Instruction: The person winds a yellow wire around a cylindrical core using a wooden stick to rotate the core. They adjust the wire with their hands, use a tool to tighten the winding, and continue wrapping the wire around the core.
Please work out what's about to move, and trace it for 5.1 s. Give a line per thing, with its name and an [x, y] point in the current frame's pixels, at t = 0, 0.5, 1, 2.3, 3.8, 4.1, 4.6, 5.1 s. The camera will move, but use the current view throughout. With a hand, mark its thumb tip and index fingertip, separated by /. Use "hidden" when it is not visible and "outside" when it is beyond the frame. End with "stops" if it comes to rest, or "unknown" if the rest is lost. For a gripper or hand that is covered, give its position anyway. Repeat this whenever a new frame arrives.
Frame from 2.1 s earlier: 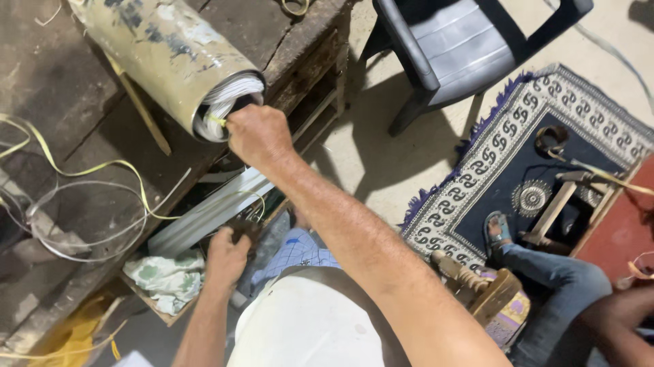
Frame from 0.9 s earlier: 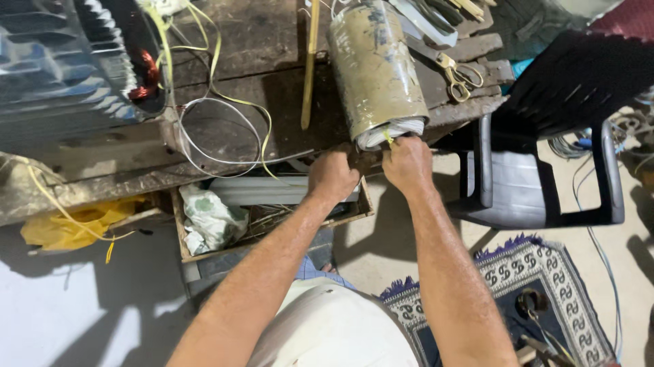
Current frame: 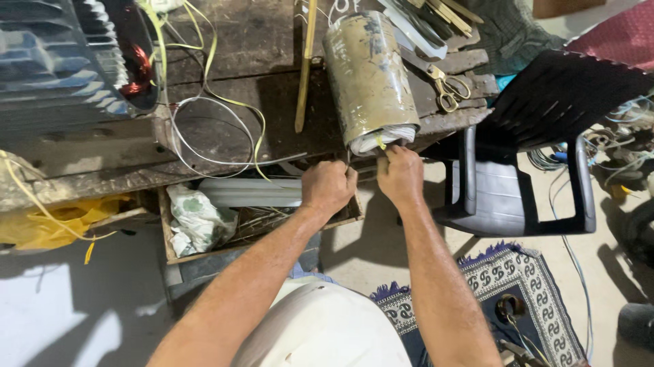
long yellow binding strip: [257, 112] [257, 138] [295, 144] [276, 184] [339, 246] [298, 170] [295, 158] [298, 129]
left hand: [355, 168]/[345, 177] [293, 201]/[288, 203] [340, 190]/[338, 190] [375, 235]/[380, 239] [341, 214]/[336, 216] [314, 243]/[308, 230] [302, 229]/[297, 216] [337, 171]/[329, 172]
right hand: [382, 155]/[385, 157] [369, 205]/[370, 203] [347, 232]/[344, 233] [401, 235]/[390, 240] [356, 238]/[361, 228] [388, 216]/[389, 209] [375, 172]/[374, 163] [357, 174]/[356, 164]

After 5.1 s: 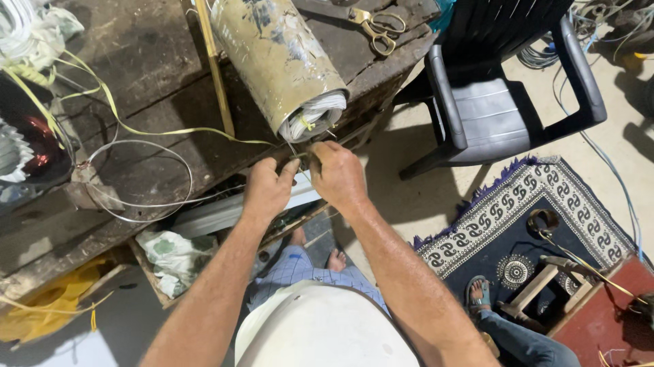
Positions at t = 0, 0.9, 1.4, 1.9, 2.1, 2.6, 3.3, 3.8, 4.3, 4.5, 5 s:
long yellow binding strip: [230, 137] [212, 159] [207, 169] [219, 156] [223, 164] [224, 167] [221, 164] [227, 163] [217, 144] [218, 144] [197, 149]
left hand: [295, 162]/[289, 165] [276, 169]/[271, 169] [293, 164]/[292, 165] [302, 163]/[301, 162] [298, 158]/[302, 154] [307, 150]/[308, 142] [304, 150]/[309, 151] [296, 173]/[296, 180] [328, 100]/[329, 68] [350, 86]/[346, 74] [346, 87]/[344, 76]
right hand: [313, 160]/[309, 150] [320, 138]/[324, 136] [322, 146]/[324, 143] [314, 139]/[325, 138] [319, 138]/[324, 136] [323, 142]/[329, 140] [328, 142]/[333, 138] [324, 145]/[335, 140] [328, 136]/[335, 135] [322, 131]/[328, 131] [340, 129]/[348, 127]

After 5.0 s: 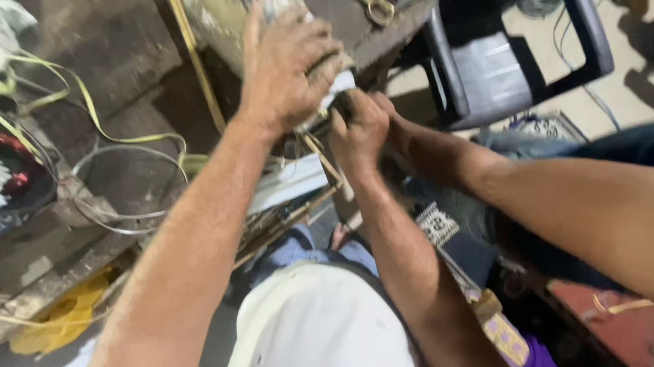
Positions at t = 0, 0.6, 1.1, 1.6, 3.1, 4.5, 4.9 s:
long yellow binding strip: [182, 148] [198, 170] [204, 173] [211, 173] [204, 169] [212, 178] [216, 173]
short piece of white wire: hidden [331, 125] [342, 103] [338, 113] [196, 125] [164, 62] [164, 62]
left hand: [342, 62]/[338, 48] [317, 163]/[311, 156] [301, 162]/[305, 169] [309, 144]/[312, 145] [310, 143]/[305, 153] [291, 168]/[289, 165] [282, 163]/[287, 165]
right hand: [336, 108]/[345, 105] [342, 144]/[344, 141] [332, 111]/[348, 103] [351, 127]/[361, 135] [217, 144]/[209, 124] [342, 176]/[322, 159] [316, 157]/[302, 133]

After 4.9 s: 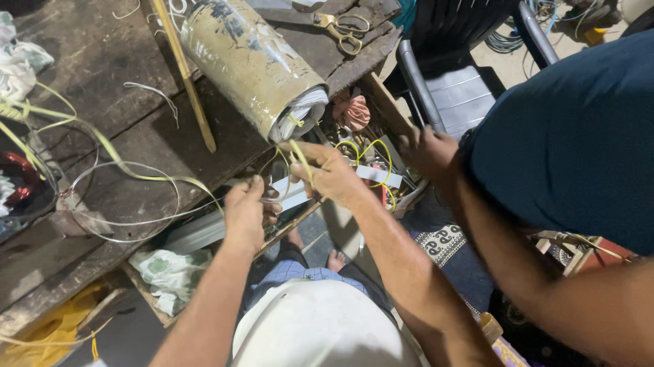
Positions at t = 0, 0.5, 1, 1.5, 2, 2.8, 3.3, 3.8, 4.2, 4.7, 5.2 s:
long yellow binding strip: [202, 188] [203, 191] [197, 217] [192, 267] [223, 201] [202, 206] [213, 211] [223, 217] [220, 228] [186, 219] [215, 236]
wide wooden drawer with rag and plastic strips: [213, 243] [213, 243] [213, 243] [213, 243] [213, 243] [213, 243] [213, 243] [213, 243] [213, 243] [213, 243] [228, 247]
left hand: [264, 179]/[270, 182] [297, 197]/[302, 199] [282, 196]/[287, 197] [287, 284]/[288, 279] [328, 245]/[328, 240] [282, 181]/[282, 185] [291, 196]/[290, 192] [290, 203]/[300, 198] [269, 208]/[279, 202] [217, 226]/[222, 225] [263, 254]/[245, 235]
right hand: [294, 171]/[282, 150] [304, 180]/[294, 170] [339, 195]/[336, 186] [320, 147]/[316, 146] [306, 158]/[300, 149] [290, 147]/[312, 149] [290, 152]/[307, 155] [292, 162]/[283, 172] [293, 168]/[277, 176] [319, 182]/[316, 191] [319, 181]/[317, 197]

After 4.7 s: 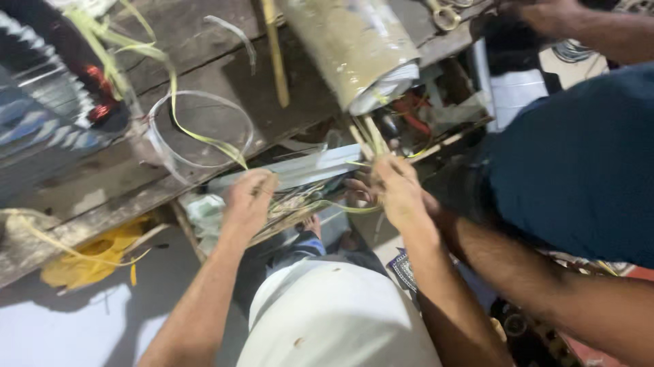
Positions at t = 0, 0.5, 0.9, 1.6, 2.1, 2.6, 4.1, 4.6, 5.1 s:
long yellow binding strip: [245, 168] [270, 191] [273, 184] [282, 185] [281, 183] [279, 184] [270, 134] [279, 118] [295, 112]
wide wooden drawer with rag and plastic strips: [286, 194] [282, 204] [283, 216] [307, 248] [306, 247] [277, 194] stops
left hand: [273, 181]/[276, 182] [305, 218]/[288, 196] [298, 261]/[299, 252] [339, 332]/[334, 332] [343, 331]/[342, 329] [347, 325]/[332, 318] [368, 147]/[371, 150] [365, 174]/[361, 168] [361, 160]/[368, 142]
right hand: [381, 157]/[376, 166] [388, 156]/[381, 172] [386, 152]/[383, 169] [389, 140]/[389, 161] [392, 140]/[388, 159] [392, 144]/[389, 164] [381, 164]/[382, 156] [384, 154]/[369, 138] [382, 155]/[383, 146]

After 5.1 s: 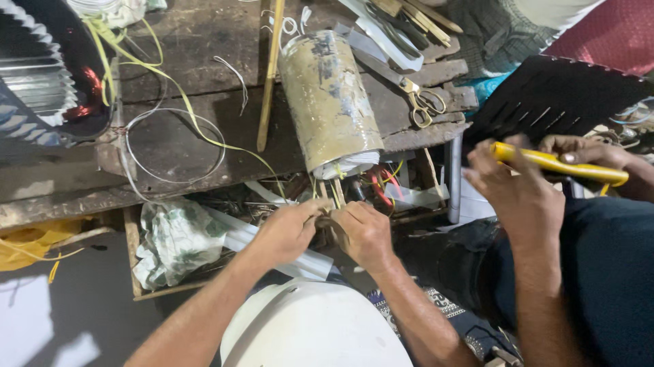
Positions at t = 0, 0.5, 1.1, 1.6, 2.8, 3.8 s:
long yellow binding strip: [266, 165] [269, 160] [288, 151] [293, 153] [240, 167] [257, 172]
left hand: [315, 224]/[327, 209] [316, 219]/[326, 218] [267, 215]/[272, 215] [325, 224]/[321, 221] [287, 201]/[294, 199] [313, 225]/[318, 219]
right hand: [335, 225]/[337, 218] [338, 233]/[344, 225] [385, 190]/[384, 187] [414, 180]/[393, 191] [374, 229]/[358, 241] [327, 224]/[328, 218]

